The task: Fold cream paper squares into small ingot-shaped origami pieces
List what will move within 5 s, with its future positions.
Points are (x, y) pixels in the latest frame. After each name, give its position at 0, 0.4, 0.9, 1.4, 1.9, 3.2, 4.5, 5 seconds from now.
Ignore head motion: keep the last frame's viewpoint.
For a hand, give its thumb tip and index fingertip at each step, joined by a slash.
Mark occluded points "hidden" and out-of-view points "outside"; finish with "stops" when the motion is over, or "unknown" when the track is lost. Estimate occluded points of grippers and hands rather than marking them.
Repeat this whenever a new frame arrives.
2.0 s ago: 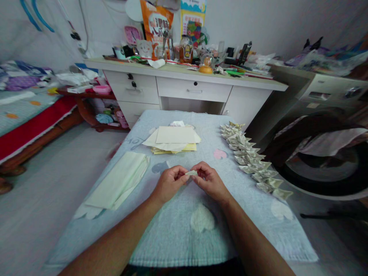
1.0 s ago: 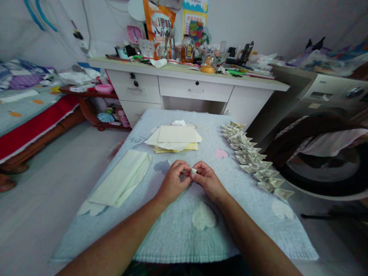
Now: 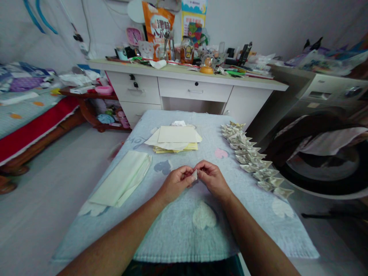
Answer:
left hand: (196, 177)/(196, 176) (195, 179)/(193, 181) (194, 177)/(194, 180) (193, 178)/(191, 181) stops
right hand: (196, 172)/(195, 171) (195, 174)/(196, 175) stops

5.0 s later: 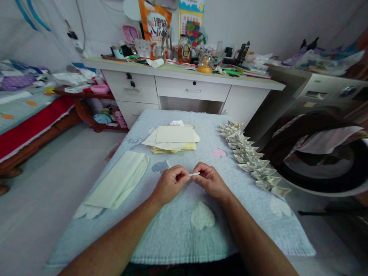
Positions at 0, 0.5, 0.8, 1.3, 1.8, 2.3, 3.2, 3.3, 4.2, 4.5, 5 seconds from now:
small folded cream paper piece: (194, 174) (193, 175) (190, 176) (191, 176) (189, 173) (188, 171) (189, 170) (188, 169) (186, 170) (184, 171) (187, 173)
left hand: (189, 176)/(187, 181) (189, 176)/(189, 179) (188, 174)/(187, 178) (190, 174)/(190, 176) (190, 178)/(191, 172) (188, 175)/(189, 169) (183, 170)/(187, 169) (182, 169)/(186, 168) (187, 176)/(187, 165) (186, 172)/(185, 170) (186, 172)/(185, 172)
right hand: (193, 177)/(195, 178) (190, 180)/(192, 178) (192, 174)/(195, 177) (193, 171)/(196, 177) (194, 168)/(197, 177) (189, 176)/(192, 170) (194, 171)/(193, 166) (196, 169)/(194, 166) (195, 168)/(193, 171) (192, 173)/(190, 172) (189, 175)/(190, 177)

